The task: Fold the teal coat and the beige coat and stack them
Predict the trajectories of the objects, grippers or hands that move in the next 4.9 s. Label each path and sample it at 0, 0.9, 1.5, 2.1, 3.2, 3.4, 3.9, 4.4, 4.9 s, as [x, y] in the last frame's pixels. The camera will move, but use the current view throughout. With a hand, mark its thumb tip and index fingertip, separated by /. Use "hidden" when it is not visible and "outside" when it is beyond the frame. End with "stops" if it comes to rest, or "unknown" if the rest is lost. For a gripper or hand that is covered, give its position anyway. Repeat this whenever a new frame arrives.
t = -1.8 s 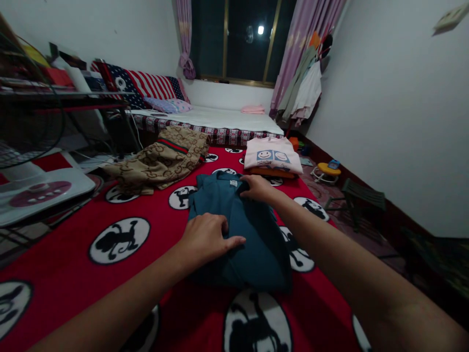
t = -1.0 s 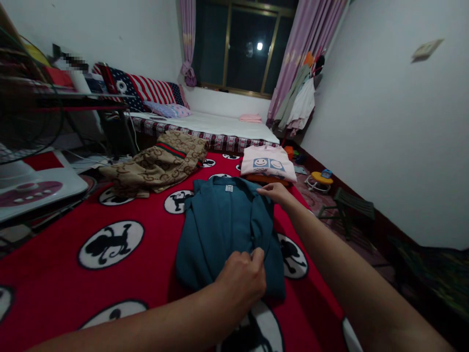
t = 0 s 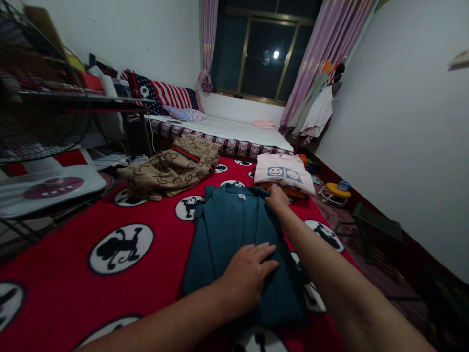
teal coat: [242, 250] [239, 255] [242, 249] [244, 260] [244, 260] [244, 260] [244, 260] [239, 259] [237, 258]
left hand: [264, 279]/[281, 265] [208, 191]/[208, 199] [217, 199]/[216, 193] [213, 240]/[212, 234] [186, 263]/[189, 253] [242, 256]/[243, 229] [246, 232]/[243, 213] [227, 217]/[231, 208] [219, 205]/[195, 193]
right hand: [264, 194]/[266, 190] [253, 211]/[257, 202] [253, 210]/[257, 202] [279, 237]/[275, 229] [291, 293]/[285, 277] [257, 243]/[260, 221] [249, 225]/[255, 211] [235, 207]/[234, 203] [234, 206]/[232, 204]

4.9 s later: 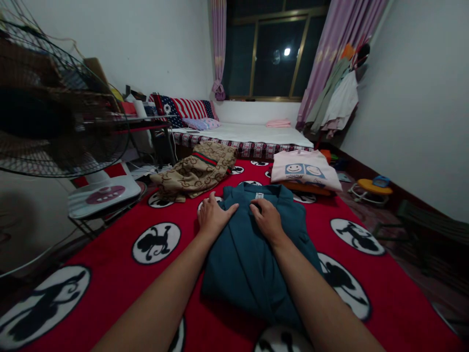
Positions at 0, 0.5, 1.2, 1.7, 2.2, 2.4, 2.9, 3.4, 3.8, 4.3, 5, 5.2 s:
left hand: [237, 204]/[214, 194] [247, 223]/[260, 208] [235, 197]/[235, 192] [248, 199]/[242, 195] unknown
right hand: [252, 205]/[249, 203] [259, 197]/[261, 190] [271, 206]/[274, 197] [277, 207]/[284, 197] [277, 208]/[284, 196] [277, 207]/[284, 195] [273, 199]/[284, 190] [253, 204]/[253, 198] [265, 199]/[261, 196] [284, 201]/[285, 194] [277, 205]/[283, 196] [277, 208]/[285, 199]

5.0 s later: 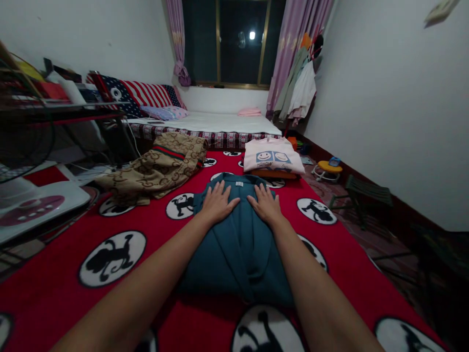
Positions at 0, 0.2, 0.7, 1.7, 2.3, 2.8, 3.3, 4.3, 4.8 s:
left hand: [238, 197]/[231, 184] [237, 201]/[229, 188] [238, 203]/[237, 193] [238, 202]/[234, 189] [238, 202]/[237, 194] [238, 203]/[237, 192] [236, 214]/[236, 200] [201, 203]/[197, 208] [192, 195]/[190, 194]
right hand: [249, 194]/[255, 184] [250, 197]/[257, 187] [246, 188]/[245, 183] [242, 183]/[241, 184] [241, 192]/[240, 193] [246, 187]/[243, 187] [239, 207]/[239, 194] [221, 256]/[187, 256] [213, 257]/[202, 262]

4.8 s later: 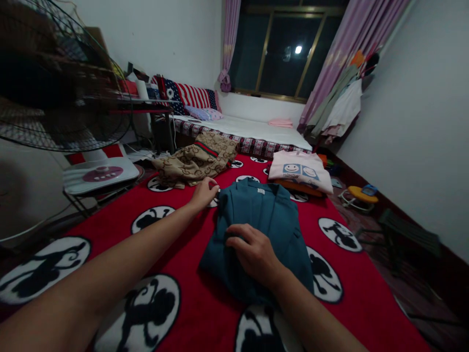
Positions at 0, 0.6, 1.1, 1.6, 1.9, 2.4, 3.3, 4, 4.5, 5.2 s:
teal coat: [258, 240] [260, 239] [260, 239] [257, 235] [256, 235] [257, 233] [257, 233] [258, 238] [273, 239] [289, 238]
left hand: [223, 189]/[220, 187] [216, 214]/[210, 211] [233, 190]/[226, 196] [230, 193]/[228, 193] [226, 191]/[226, 190] [214, 247]/[218, 244] [246, 217]/[245, 202] [227, 226]/[213, 208] [268, 270]/[265, 225] [257, 201]/[263, 203]
right hand: [236, 244]/[226, 245] [283, 239]/[277, 230] [231, 276]/[231, 250] [216, 255]/[214, 250] [229, 214]/[227, 201] [229, 212]/[230, 197] [265, 204]/[262, 195] [290, 231]/[308, 224] [272, 212]/[284, 200] [294, 220]/[296, 212]

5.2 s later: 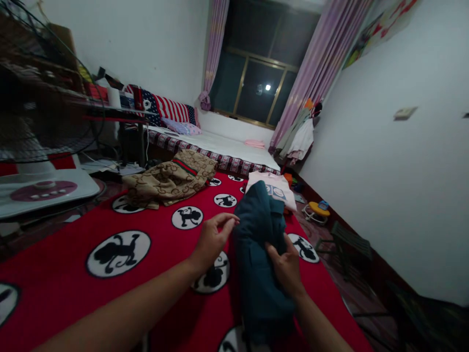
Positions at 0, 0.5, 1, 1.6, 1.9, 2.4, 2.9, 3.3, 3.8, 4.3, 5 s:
teal coat: [262, 256] [295, 149] [281, 164] [268, 178] [264, 181] [263, 181] [269, 188] [267, 186] [263, 183] [271, 188] [271, 188]
left hand: [235, 223]/[240, 224] [225, 233]/[231, 236] [227, 232]/[231, 236] [226, 231]/[231, 235] [226, 231]/[231, 235] [226, 232]/[231, 236] [227, 232]/[231, 236] [227, 232]/[231, 236] [226, 233]/[231, 236] [225, 230]/[230, 231] [181, 172]/[167, 157]
right hand: [266, 239]/[268, 231] [293, 149]/[302, 141] unknown

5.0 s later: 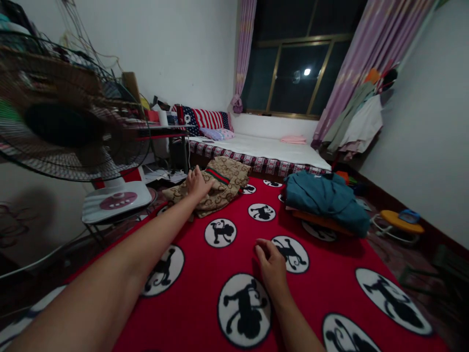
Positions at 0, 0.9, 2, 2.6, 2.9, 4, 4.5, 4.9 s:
beige patterned coat: [211, 187] [217, 239] [257, 300] [245, 294] [242, 297] [248, 287] [249, 268] [249, 268]
left hand: [214, 183]/[201, 169] [189, 335]/[220, 321] [224, 252]/[234, 247] [204, 345]/[218, 285] [188, 317]/[215, 276] [205, 290]/[205, 295] [195, 203]/[199, 192] [215, 259]/[227, 235]
right hand: [257, 246]/[255, 242] [304, 224]/[315, 213] [329, 301]/[316, 281] [246, 269]/[248, 239] [279, 244]/[278, 244] [254, 229]/[252, 228] [288, 227]/[296, 215] [298, 261]/[299, 255]

